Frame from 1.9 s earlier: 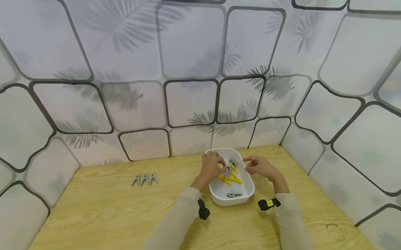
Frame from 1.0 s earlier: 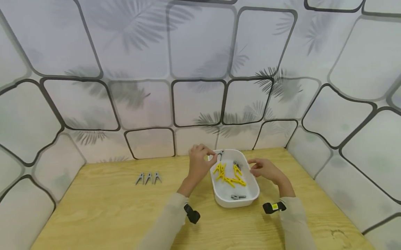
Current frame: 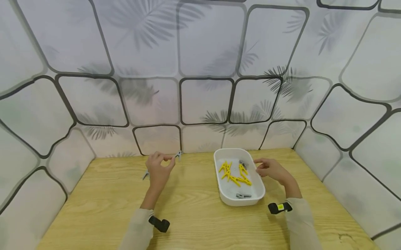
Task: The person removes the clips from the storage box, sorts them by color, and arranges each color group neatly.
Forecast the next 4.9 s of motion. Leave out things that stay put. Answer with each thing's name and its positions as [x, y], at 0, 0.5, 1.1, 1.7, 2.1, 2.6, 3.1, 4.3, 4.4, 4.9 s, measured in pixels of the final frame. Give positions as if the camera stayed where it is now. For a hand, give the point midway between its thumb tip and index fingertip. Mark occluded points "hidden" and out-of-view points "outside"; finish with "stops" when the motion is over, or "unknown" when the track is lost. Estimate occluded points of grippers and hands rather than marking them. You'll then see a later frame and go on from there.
gray clip: [179, 154] [172, 163] [172, 169] [172, 172] stops
left hand: [173, 159] [168, 165] [167, 171] [168, 175] [167, 177] [167, 177] [167, 177] [199, 157] [205, 155] [238, 154]

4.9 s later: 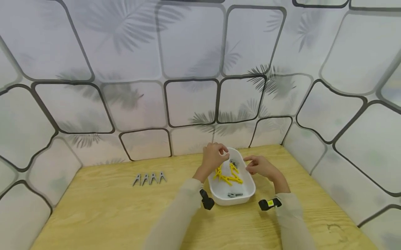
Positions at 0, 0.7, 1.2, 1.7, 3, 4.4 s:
gray clip: [233, 162] hidden hidden hidden [233, 156] [184, 148]
left hand: [228, 154] [236, 157] [238, 157] [238, 161] [235, 153] [182, 148]

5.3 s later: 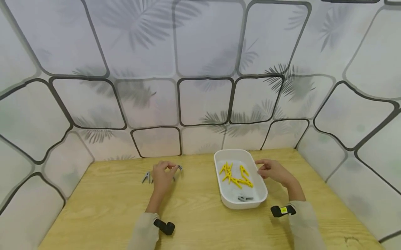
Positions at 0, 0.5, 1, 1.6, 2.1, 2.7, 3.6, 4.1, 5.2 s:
left hand: [178, 166] [177, 170] [176, 175] [176, 179] [177, 179] [177, 180] [177, 179] [178, 179] [203, 167]

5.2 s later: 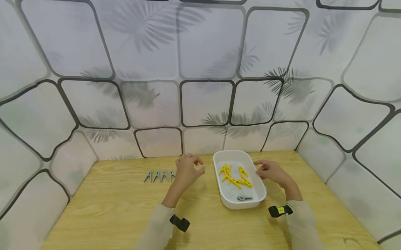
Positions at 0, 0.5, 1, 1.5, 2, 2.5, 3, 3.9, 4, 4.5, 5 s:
gray clip: [244, 199] [244, 199] [244, 199] [244, 199] [244, 199] [244, 197] [240, 194] [233, 189] [232, 189] [230, 188] [227, 186]
left hand: [204, 167] [239, 168] [253, 182] [252, 192] [248, 196] [247, 197] [243, 192] [236, 184] [234, 184] [231, 183] [226, 183]

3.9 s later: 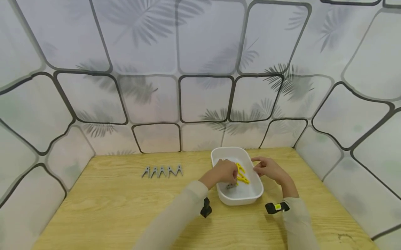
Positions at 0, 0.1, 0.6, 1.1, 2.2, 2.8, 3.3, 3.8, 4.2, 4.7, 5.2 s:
gray clip: [231, 186] [230, 186] [228, 184] [225, 183] [220, 163] [192, 154] [188, 161] [187, 168] stops
left hand: [234, 181] [232, 181] [229, 180] [224, 180] [215, 161] [188, 155] [185, 161] [185, 167] stops

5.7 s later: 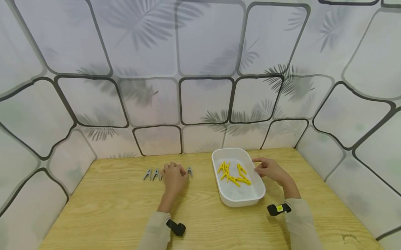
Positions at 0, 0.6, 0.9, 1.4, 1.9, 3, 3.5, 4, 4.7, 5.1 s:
left hand: [186, 174] [186, 177] [186, 178] [186, 177] [189, 176] [225, 161] [226, 170] [225, 175] stops

